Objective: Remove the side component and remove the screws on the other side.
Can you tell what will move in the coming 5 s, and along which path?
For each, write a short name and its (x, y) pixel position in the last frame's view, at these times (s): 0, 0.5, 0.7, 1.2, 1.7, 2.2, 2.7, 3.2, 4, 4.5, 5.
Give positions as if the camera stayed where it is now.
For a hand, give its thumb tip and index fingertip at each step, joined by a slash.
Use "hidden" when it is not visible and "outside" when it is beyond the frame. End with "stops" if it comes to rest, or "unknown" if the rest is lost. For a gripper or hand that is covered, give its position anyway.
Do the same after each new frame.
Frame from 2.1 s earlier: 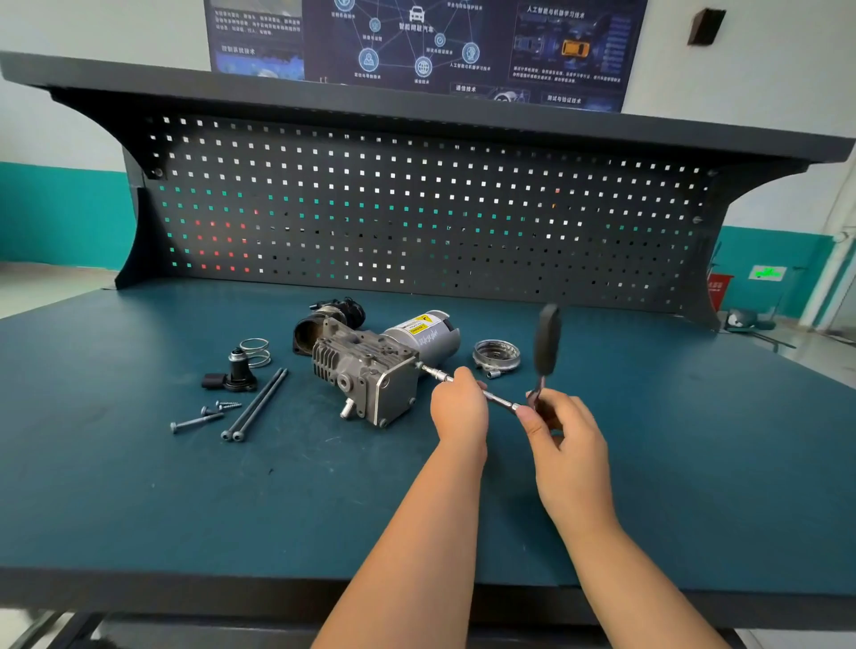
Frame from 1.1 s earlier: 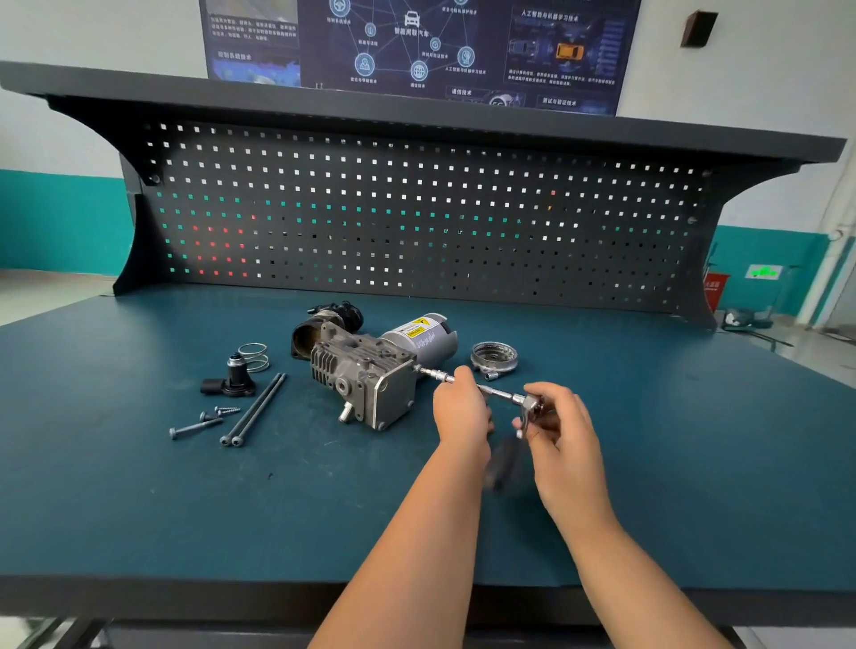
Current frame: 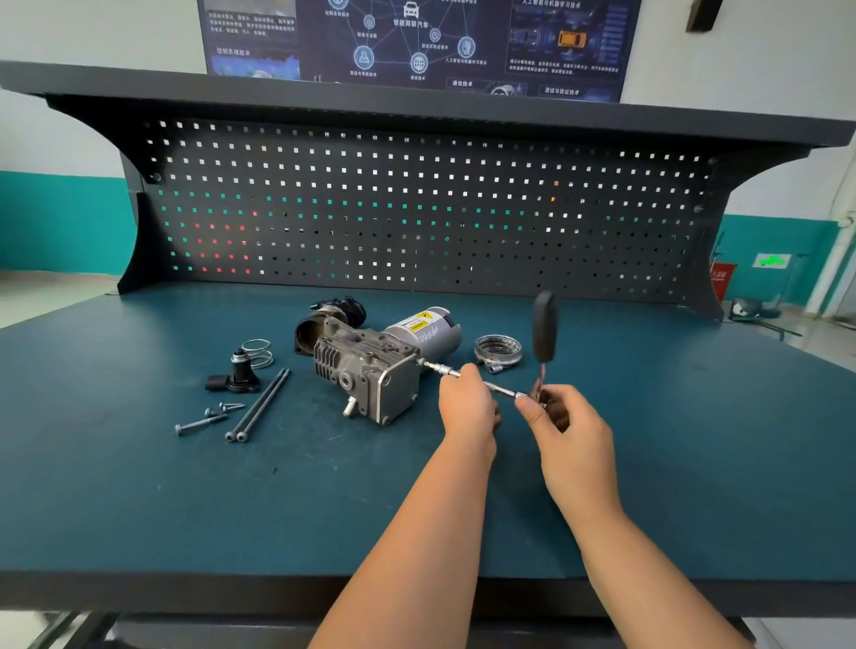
ratchet wrench with extension bar: (536, 395) (532, 397) (538, 394) (535, 394) (533, 402) (537, 395) (534, 405) (540, 396) (596, 413) (561, 411) (555, 415)
left hand: (473, 384)/(472, 385) (475, 379)/(475, 386) (474, 382)/(473, 386) (471, 371)/(477, 382) (471, 380)/(474, 387) (472, 382)/(474, 388) (469, 381)/(475, 388) (426, 372)/(438, 362) (444, 372)/(464, 364) (219, 379)/(215, 385) (214, 393)/(209, 396)
right hand: (518, 395)/(525, 399) (516, 408)/(524, 392) (520, 395)/(527, 401) (522, 405)/(526, 383) (541, 380)/(523, 413) (526, 401)/(524, 385) (537, 379)/(531, 414) (537, 383)/(530, 389) (618, 397)/(594, 410) (574, 390)/(551, 411) (561, 392)/(544, 415)

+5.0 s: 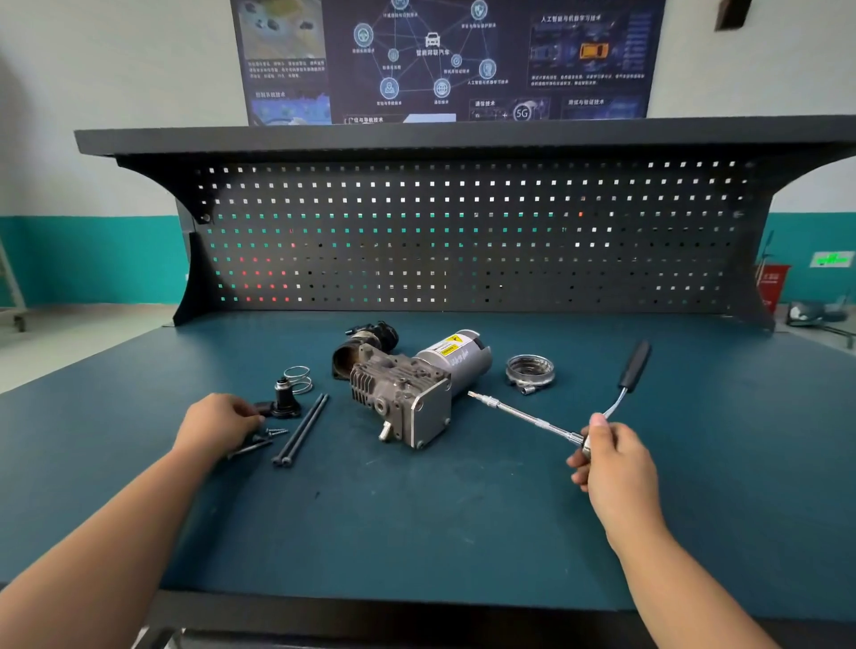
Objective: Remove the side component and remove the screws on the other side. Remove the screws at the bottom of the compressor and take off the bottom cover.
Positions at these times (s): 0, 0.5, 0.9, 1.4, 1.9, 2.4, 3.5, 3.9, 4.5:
ratchet wrench with extension bar: (590, 439) (578, 441) (579, 442) (599, 431) (613, 433) (596, 442) (341, 568) (325, 535) (363, 571)
metal compressor with silver motor: (420, 380) (420, 380) (425, 378) (427, 375) (445, 395) (456, 408) (448, 397) stops
left hand: (260, 419)/(255, 422) (365, 401)/(352, 374) (441, 414)/(400, 357) (430, 395)/(402, 357) (430, 424)/(419, 373) (432, 449)/(435, 384) (292, 518)/(270, 546) (275, 499)/(253, 494) (216, 527)/(214, 542)
right hand: (595, 415)/(578, 438) (581, 417)/(567, 443) (583, 418)/(570, 443) (605, 402)/(589, 424) (629, 401)/(602, 419) (602, 411)/(590, 431) (374, 510)/(382, 491) (360, 485)/(365, 482) (354, 508)/(358, 480)

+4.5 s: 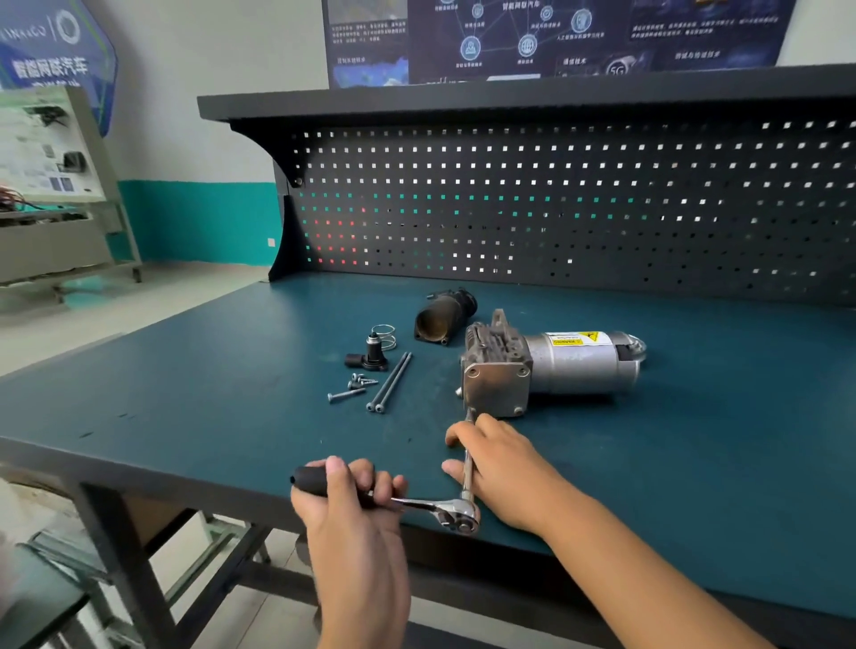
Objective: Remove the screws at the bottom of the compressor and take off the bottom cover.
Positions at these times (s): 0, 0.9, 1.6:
ratchet wrench with extension bar: (455, 513) (476, 510) (475, 513)
left hand: (333, 452)/(335, 464) (346, 459)/(351, 467) (325, 470)/(357, 479)
right hand: (444, 457)/(445, 433) (474, 436)/(470, 456) (474, 433)/(469, 450)

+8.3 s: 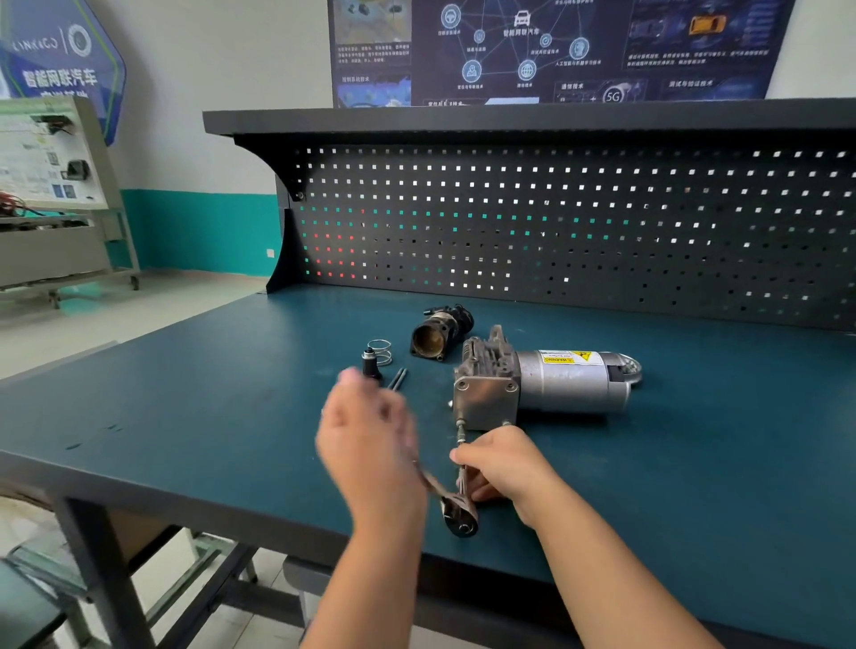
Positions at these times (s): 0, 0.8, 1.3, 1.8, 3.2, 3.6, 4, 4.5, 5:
ratchet wrench with extension bar: (457, 513) (462, 517) (454, 514) (456, 512) hidden (425, 493) (422, 493) (419, 493) (445, 444)
left hand: (360, 372)/(375, 410) (456, 353)/(452, 399) (418, 361)/(431, 408) (380, 368)/(396, 410) (491, 367)/(474, 412) (299, 435)/(303, 448) unknown
right hand: (452, 457)/(460, 470) (476, 468)/(473, 475) (459, 462)/(447, 468) (448, 456)/(452, 462) unknown

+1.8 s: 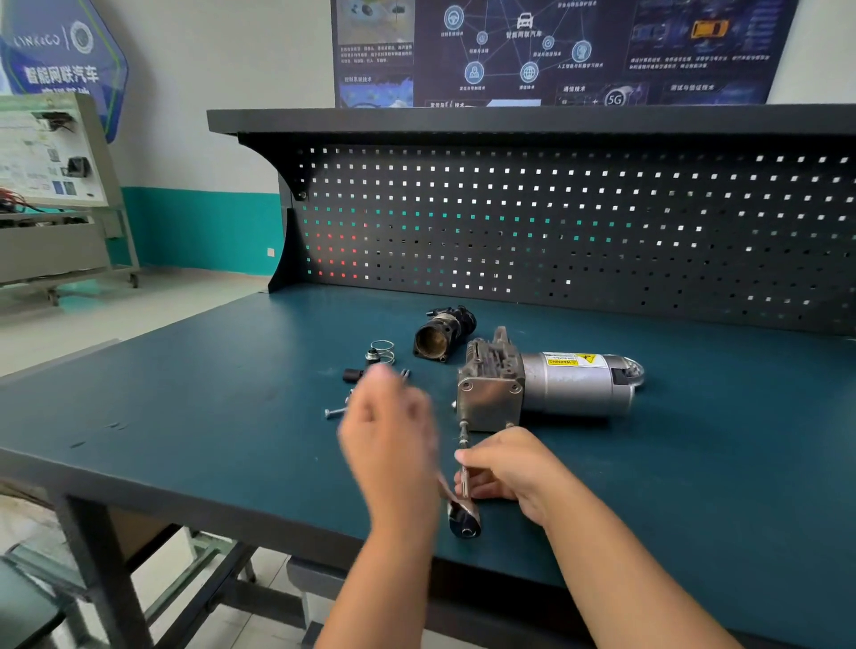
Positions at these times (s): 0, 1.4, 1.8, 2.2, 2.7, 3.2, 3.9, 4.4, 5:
ratchet wrench with extension bar: (463, 515) hidden (430, 495) (427, 495) (424, 495) (452, 446) (437, 490) (424, 497) (451, 436)
left hand: (389, 369)/(405, 412) (501, 370)/(483, 415) (304, 436)/(309, 448) unknown

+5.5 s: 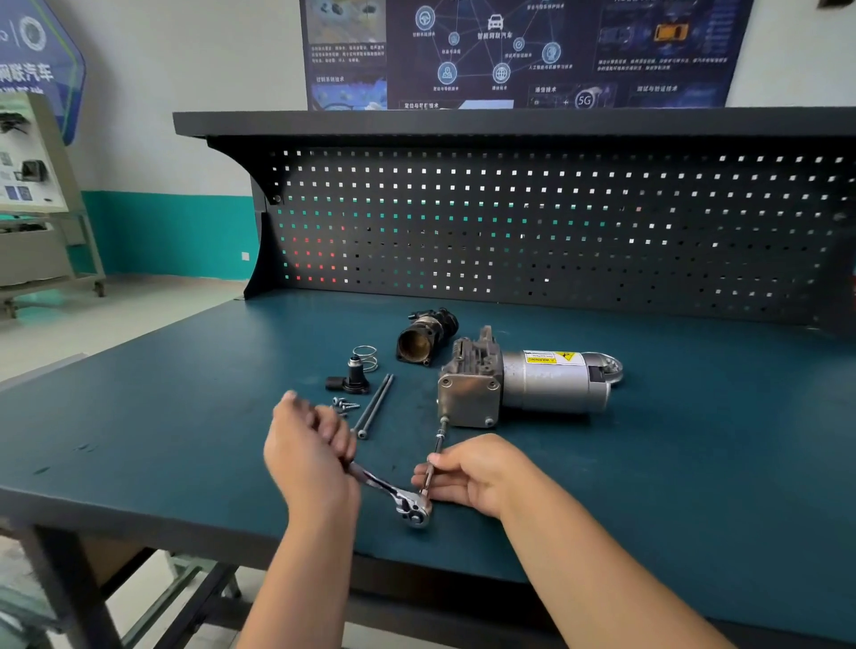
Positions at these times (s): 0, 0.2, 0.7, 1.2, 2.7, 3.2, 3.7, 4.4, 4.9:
ratchet wrench with extension bar: (412, 506) (425, 512) (403, 507) (419, 502) (464, 502) (411, 502) (376, 504) (364, 490) (397, 495)
left hand: (304, 395)/(308, 424) (495, 375)/(474, 416) (279, 412)/(283, 444) (572, 431)/(532, 469) (515, 382)/(496, 428) (315, 370)/(326, 404) (265, 388)/(274, 427) (255, 390)/(267, 421) (286, 398)/(297, 423)
right hand: (433, 466)/(427, 467) (436, 470)/(417, 464) (429, 466)/(424, 469) (426, 437)/(413, 435) (453, 446)/(430, 449) (426, 455)/(427, 461) (486, 420)/(507, 406) (431, 388)/(514, 376) (477, 438)/(537, 376)

